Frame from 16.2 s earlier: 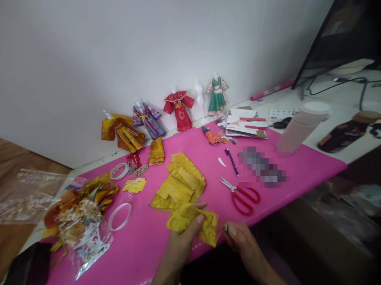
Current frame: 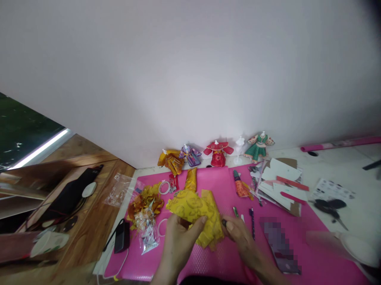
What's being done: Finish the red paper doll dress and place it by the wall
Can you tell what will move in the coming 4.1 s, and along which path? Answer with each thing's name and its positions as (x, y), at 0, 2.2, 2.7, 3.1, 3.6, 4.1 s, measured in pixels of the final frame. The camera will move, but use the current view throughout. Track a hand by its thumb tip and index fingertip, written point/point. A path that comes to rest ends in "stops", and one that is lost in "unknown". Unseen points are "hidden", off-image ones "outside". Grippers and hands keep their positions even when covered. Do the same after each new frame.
red and black lighter: (225, 225) hidden hidden (230, 233) (230, 235) (231, 236)

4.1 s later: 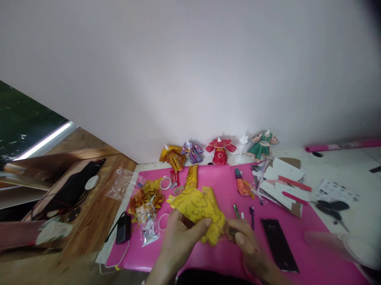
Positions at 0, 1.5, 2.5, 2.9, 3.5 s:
yellow patterned fabric piece: (195, 208) (194, 202) (195, 200) (195, 200) (182, 191)
red and black lighter: (232, 233) (222, 220) (222, 218) (222, 218) (238, 219)
left hand: (213, 219)/(209, 210) (210, 210)/(206, 207) (211, 206)/(205, 203) (210, 206)/(205, 203) (192, 194)/(188, 201)
right hand: (233, 233)/(227, 240) (225, 217)/(215, 217) (223, 216)/(214, 217) (223, 216)/(216, 224) (252, 201)/(228, 215)

